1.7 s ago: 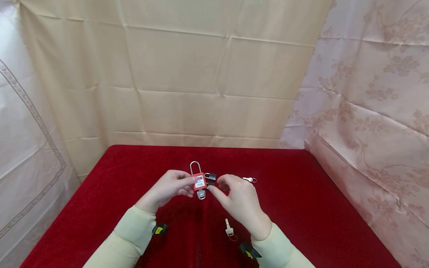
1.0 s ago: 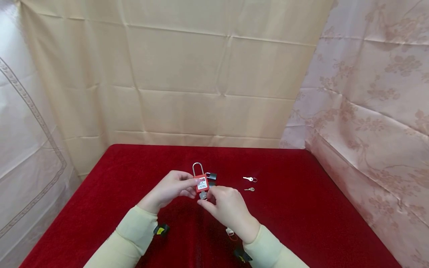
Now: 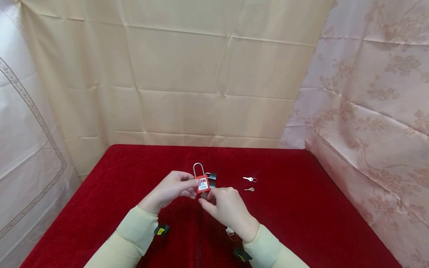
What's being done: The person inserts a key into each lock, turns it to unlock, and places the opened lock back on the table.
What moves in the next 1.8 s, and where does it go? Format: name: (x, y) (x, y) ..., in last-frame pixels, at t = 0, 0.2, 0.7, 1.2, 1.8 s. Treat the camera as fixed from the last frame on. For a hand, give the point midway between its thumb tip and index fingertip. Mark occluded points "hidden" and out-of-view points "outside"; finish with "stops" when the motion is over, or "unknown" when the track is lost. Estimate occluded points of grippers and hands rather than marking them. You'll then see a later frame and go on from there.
right hand: (204, 202) (204, 202) (204, 203) (206, 197) (230, 172)

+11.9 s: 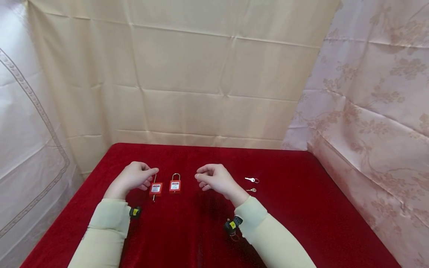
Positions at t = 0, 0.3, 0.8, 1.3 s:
left hand: (156, 174) (162, 175) (178, 179) (190, 185)
right hand: (197, 175) (209, 177) (225, 180) (239, 183)

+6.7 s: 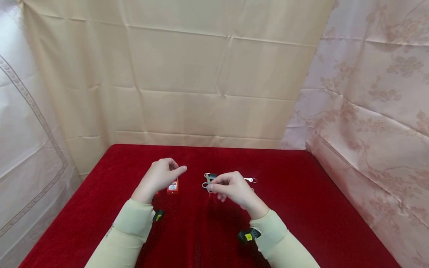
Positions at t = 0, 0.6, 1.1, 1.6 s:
left hand: (183, 170) (178, 169) (178, 177) (178, 180)
right hand: (210, 188) (207, 192) (206, 195) (207, 197)

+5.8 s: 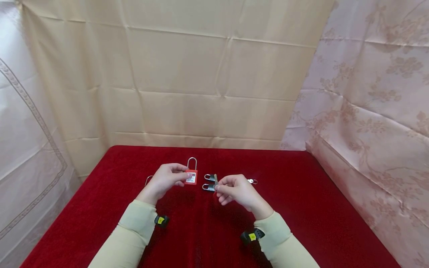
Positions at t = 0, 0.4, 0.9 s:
silver key with red ring: (217, 186) (211, 190) (201, 200)
right hand: (216, 190) (211, 195) (202, 206)

